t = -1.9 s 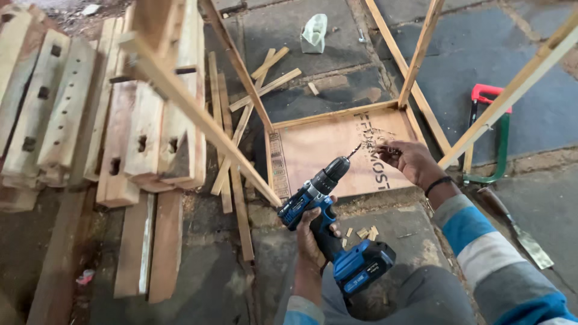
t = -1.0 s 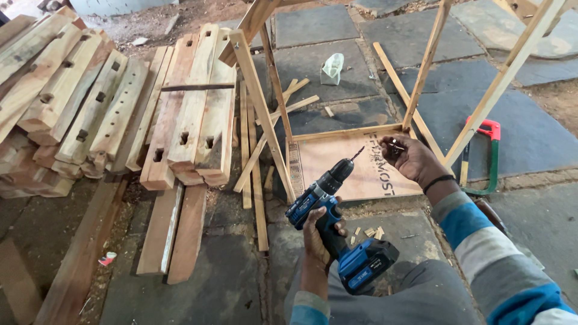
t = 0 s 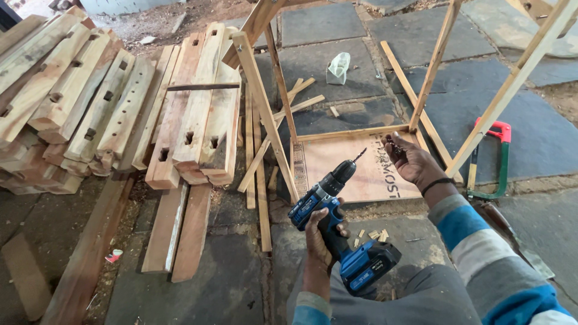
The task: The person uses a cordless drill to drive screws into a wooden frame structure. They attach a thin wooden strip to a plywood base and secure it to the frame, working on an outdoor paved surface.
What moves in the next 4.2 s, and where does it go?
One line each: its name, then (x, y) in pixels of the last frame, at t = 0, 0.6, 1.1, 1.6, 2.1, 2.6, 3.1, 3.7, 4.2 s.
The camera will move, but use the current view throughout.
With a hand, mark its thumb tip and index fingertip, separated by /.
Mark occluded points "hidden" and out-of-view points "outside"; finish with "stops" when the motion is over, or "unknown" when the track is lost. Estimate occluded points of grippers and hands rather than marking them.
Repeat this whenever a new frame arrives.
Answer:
blue and black cordless drill: (331, 224) (332, 224) (330, 223) (328, 222) (328, 222) (327, 221) (332, 216) (355, 112) (381, 26)
single dark screw: hidden hidden hidden (364, 143) (365, 142) (364, 142) (372, 136) (404, 30) outside
left hand: (326, 211)/(339, 201) (327, 211)/(339, 200) (326, 210)/(337, 200) (323, 208)/(335, 199) (324, 208)/(332, 200) (325, 207)/(337, 197) (327, 204)/(338, 194) (353, 96)/(365, 91) (376, 4)/outside
right hand: (392, 130)/(388, 134) (394, 131)/(390, 146) (367, 127)/(371, 140) (362, 130)/(366, 146) (363, 129)/(372, 147) (361, 131)/(370, 147) (379, 124)/(373, 140) outside outside

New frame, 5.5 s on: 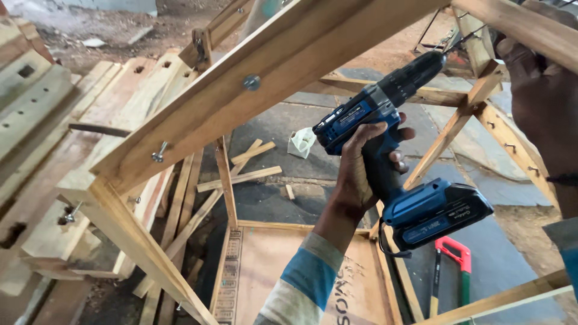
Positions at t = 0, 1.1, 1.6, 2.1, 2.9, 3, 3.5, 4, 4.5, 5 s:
blue and black cordless drill: (381, 153) (381, 146) (371, 145) (365, 138) (317, 253) (307, 285) outside outside outside outside
handful of dark screws: hidden hidden hidden (415, 249) (428, 231) (427, 231) hidden hidden hidden hidden
single dark screw: (475, 32) (482, 29) hidden hidden (385, 168) (377, 193) (366, 306) outside outside outside
left hand: (379, 125)/(399, 117) (380, 114)/(400, 111) (371, 117)/(392, 109) (369, 117)/(385, 109) (317, 233)/(330, 219) (304, 267)/(321, 249) outside outside outside outside
right hand: (508, 46)/(521, 17) (514, 50)/(528, 20) (438, 194)/(422, 197) (418, 238)/(407, 233) (427, 212)/(416, 214) (422, 213)/(411, 217) (414, 273)/(409, 288) outside outside outside

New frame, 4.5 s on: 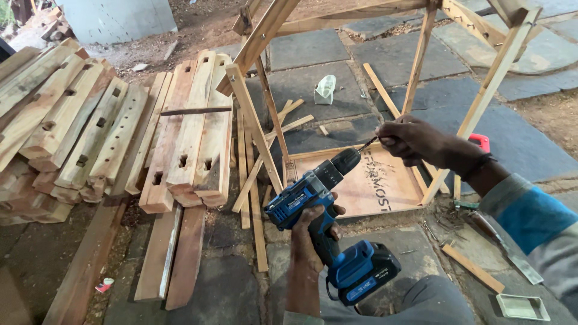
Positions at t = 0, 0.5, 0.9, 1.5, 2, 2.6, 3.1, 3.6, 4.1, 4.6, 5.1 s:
blue and black cordless drill: (322, 224) (323, 228) (323, 228) (325, 224) (325, 221) (330, 220) (325, 217) (343, 144) (356, 68) (366, 49) (372, 47)
single dark screw: (376, 138) (379, 138) (378, 140) (378, 137) (376, 136) (377, 136) (365, 131) (385, 59) outside outside outside
left hand: (320, 208)/(331, 195) (322, 209)/(333, 196) (321, 211)/(333, 198) (322, 208)/(332, 195) (323, 205)/(331, 192) (327, 206)/(337, 191) (319, 205)/(333, 193) (337, 127)/(348, 124) (351, 53)/(362, 49) (362, 35)/(373, 29) (365, 31)/(377, 25)
right hand: (380, 130)/(399, 143) (381, 125)/(408, 141) (381, 126)/(407, 143) (377, 124)/(400, 142) (376, 124)/(398, 143) (393, 114)/(380, 140) (415, 121)/(414, 135) (424, 66)/(418, 67) (431, 18)/(424, 13) outside outside

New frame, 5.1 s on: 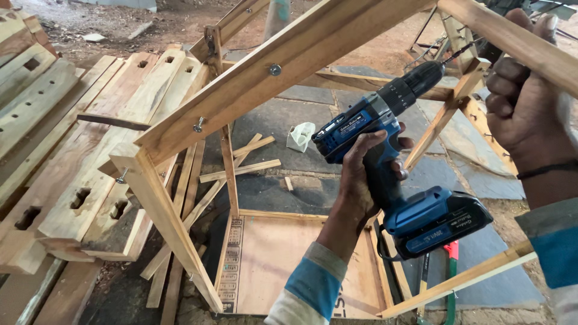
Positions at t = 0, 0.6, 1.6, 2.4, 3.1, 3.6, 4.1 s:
right hand: (550, 30)/(509, 20) (552, 29)/(509, 22) (541, 28)/(510, 24) (542, 27)/(508, 26) (534, 35)/(506, 30) (531, 39)/(506, 30) (532, 38)/(505, 35)

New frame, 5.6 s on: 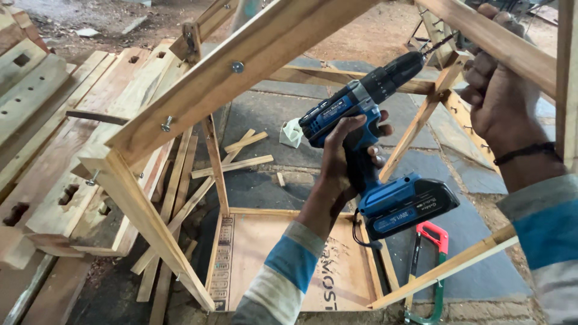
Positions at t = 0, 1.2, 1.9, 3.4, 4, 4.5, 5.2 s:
blue and black cordless drill: (361, 138) (291, 254) (279, 262) (267, 270) (273, 268) (301, 244) (374, 180)
handful of dark screws: hidden (390, 194) (398, 173) hidden hidden hidden hidden
single dark screw: (453, 34) (359, 166) (350, 162) (338, 169) (340, 172) (374, 146) (457, 70)
left hand: (360, 117)/(382, 116) (289, 236)/(309, 227) (277, 241)/(299, 229) (267, 252)/(285, 239) (273, 248)/(291, 237) (298, 222)/(316, 214) (371, 160)/(392, 151)
right hand: (507, 24)/(484, 21) (379, 187)/(369, 182) (397, 148)/(386, 143) (344, 156)/(347, 167) (341, 158)/(344, 169) (425, 129)/(414, 137) (493, 63)/(516, 33)

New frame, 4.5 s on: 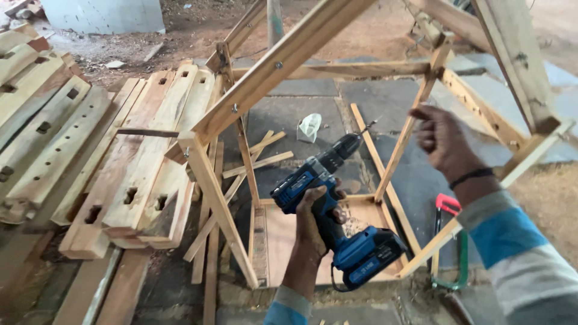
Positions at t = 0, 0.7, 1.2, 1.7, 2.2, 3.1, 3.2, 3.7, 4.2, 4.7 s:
blue and black cordless drill: (325, 205) (377, 146) (377, 144) (380, 144) (380, 142) (384, 135) (382, 136) (334, 190) (305, 229) (289, 237)
single dark screw: (376, 120) (429, 51) (429, 46) (435, 47) (433, 49) (438, 41) (440, 40) (382, 113) (362, 143) (351, 144)
left hand: (321, 187)/(335, 181) (373, 129)/(390, 122) (372, 128)/(390, 120) (376, 128)/(393, 121) (376, 126)/(395, 119) (381, 116)/(404, 113) (377, 119)/(401, 116) (331, 173)/(346, 171) (304, 211)/(323, 204) (289, 220)/(304, 208)
right hand: (420, 103)/(412, 112) (462, 42)/(475, 16) (462, 45)/(476, 18) (459, 42)/(476, 18) (463, 50)/(476, 22) (475, 53)/(475, 31) (474, 58)/(482, 54) (405, 176)/(397, 174) (396, 135)/(389, 139) (366, 131)/(360, 138)

